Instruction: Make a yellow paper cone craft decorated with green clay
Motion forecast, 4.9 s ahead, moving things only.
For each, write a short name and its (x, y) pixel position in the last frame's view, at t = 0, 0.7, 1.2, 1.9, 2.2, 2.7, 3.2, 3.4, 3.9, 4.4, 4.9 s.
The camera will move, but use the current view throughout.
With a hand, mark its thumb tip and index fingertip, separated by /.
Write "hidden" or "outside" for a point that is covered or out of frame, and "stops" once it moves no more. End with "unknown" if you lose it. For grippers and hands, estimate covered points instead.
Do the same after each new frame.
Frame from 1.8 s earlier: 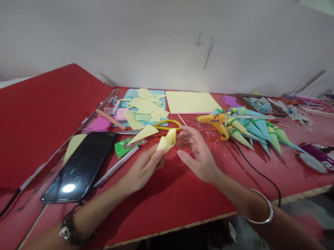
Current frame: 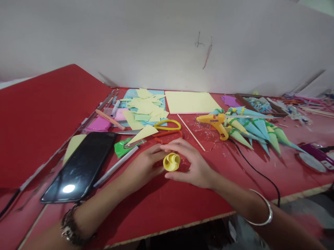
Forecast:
yellow paper cone with swirl top: (171, 162) (176, 155) (175, 152) (176, 149) (177, 146) stops
left hand: (168, 164)/(173, 162) (175, 171)/(175, 172) (173, 167)/(175, 169) (175, 171)/(170, 176) (174, 169)/(169, 177) (171, 165)/(170, 171) (171, 167)/(167, 177) (171, 168)/(168, 175) (172, 170)/(170, 177) (172, 169)/(168, 177) (174, 169)/(174, 165)
right hand: (165, 177)/(159, 151) (169, 168)/(164, 151) (170, 162)/(168, 154) (176, 153)/(173, 143) (171, 157)/(168, 149) (170, 158)/(164, 152) (167, 164)/(164, 157) (167, 162)/(163, 156) (167, 163)/(163, 162) stops

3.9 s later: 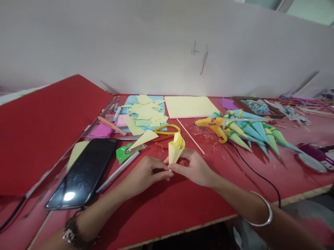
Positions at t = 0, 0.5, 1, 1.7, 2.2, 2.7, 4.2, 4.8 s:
yellow paper cone with swirl top: (176, 148) (177, 149) (176, 148) (151, 145) (165, 149) (169, 142) stops
plastic bag of green clay: (126, 153) (126, 153) (126, 153) (126, 153) (126, 153) (129, 151) (165, 152) (160, 158)
left hand: (173, 174)/(171, 181) (173, 173)/(169, 181) (174, 173)/(174, 169) (156, 149)/(158, 147) (162, 159)/(165, 145) (135, 152)/(131, 141) (160, 153)/(169, 135) (161, 148)/(163, 147)
right hand: (167, 167)/(164, 166) (168, 167)/(163, 164) (167, 167)/(165, 166) (165, 173)/(165, 170) (183, 143)/(179, 139) (181, 147)/(177, 145) (174, 149)/(166, 151) (172, 155)/(164, 148)

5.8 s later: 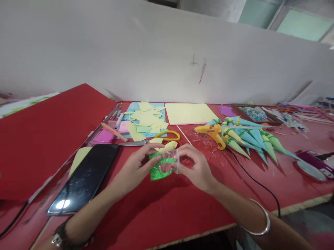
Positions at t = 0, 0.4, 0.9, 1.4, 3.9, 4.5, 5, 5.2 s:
plastic bag of green clay: (163, 165) (146, 148) (139, 150) (124, 160) stops
small green clay ball: hidden (180, 146) (180, 152) hidden hidden hidden hidden (153, 225)
left hand: (161, 156)/(163, 148) (139, 140)/(140, 134) (133, 142)/(130, 128) (152, 147)/(152, 137) (141, 209)/(160, 186) (128, 194)/(158, 166) (138, 200)/(156, 162) (111, 194)/(149, 162)
right hand: (174, 164)/(175, 162) (182, 150)/(181, 141) (177, 155)/(176, 148) (178, 155)/(167, 147) outside/(90, 243) outside/(101, 219) outside/(123, 214) outside/(154, 194)

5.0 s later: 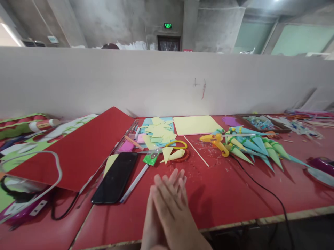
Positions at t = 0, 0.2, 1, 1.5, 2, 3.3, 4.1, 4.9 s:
yellow paper cone with swirl top: (176, 155) (176, 155) (180, 150) (179, 145) (179, 151) stops
small green clay ball: hidden (169, 203) hidden hidden (190, 144) (187, 146) stops
left hand: (159, 185)/(169, 161) (141, 180)/(165, 159) (183, 155)/(180, 153) (178, 149)/(178, 140) (181, 157)/(179, 143) stops
right hand: (146, 236)/(150, 191) (162, 234)/(168, 183) (195, 161)/(186, 156) (194, 137)/(190, 136) (191, 145)/(188, 141) (188, 149)/(185, 144) (187, 150)/(183, 145) (187, 150)/(183, 145)

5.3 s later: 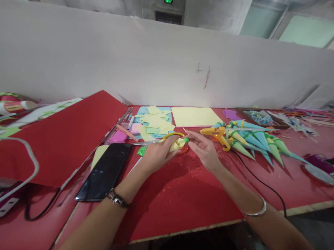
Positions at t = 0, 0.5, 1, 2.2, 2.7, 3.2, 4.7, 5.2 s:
yellow paper cone with swirl top: (177, 144) (177, 145) (177, 144) (177, 144) (177, 144) (176, 143) (183, 146) (182, 161)
plastic bag of green clay: (142, 151) (142, 151) (142, 151) (142, 151) (142, 151) (142, 151) (142, 151) (151, 144)
left hand: (179, 150)/(177, 138) (178, 150)/(176, 138) (179, 149)/(177, 138) (179, 149)/(180, 139) (179, 148)/(180, 139) (178, 148)/(177, 137) (183, 153)/(181, 134) (156, 144)/(150, 136)
right hand: (188, 144)/(185, 132) (188, 143)/(184, 140) (188, 143)/(185, 135) (188, 141)/(188, 140) (189, 142)/(189, 141) (191, 140)/(187, 132) (180, 149)/(179, 145) (180, 153)/(185, 159)

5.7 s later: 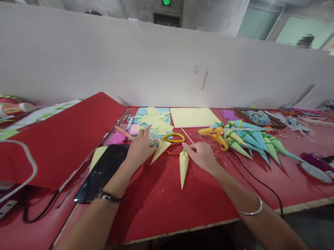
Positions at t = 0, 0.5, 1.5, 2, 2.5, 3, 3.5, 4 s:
yellow paper cone with swirl top: (184, 167) (188, 180) stops
plastic bag of green clay: (153, 143) (168, 145) (175, 155) (177, 154) (177, 143) (177, 145) (175, 145) (171, 141)
small green clay ball: (184, 150) (187, 151) (193, 153) hidden hidden hidden hidden hidden
left hand: (153, 144)/(151, 126) (176, 152)/(172, 141) (173, 158)/(175, 153) (174, 159)/(181, 142) (170, 138)/(167, 147) (171, 139)/(165, 147) (168, 138)/(161, 146) (163, 135)/(157, 143)
right hand: (183, 144)/(196, 157) (179, 152)/(172, 150) (179, 165)/(175, 170) (181, 166)/(166, 165) (177, 157)/(168, 147) (179, 159)/(170, 155) (181, 161)/(175, 159) (178, 158)/(176, 156)

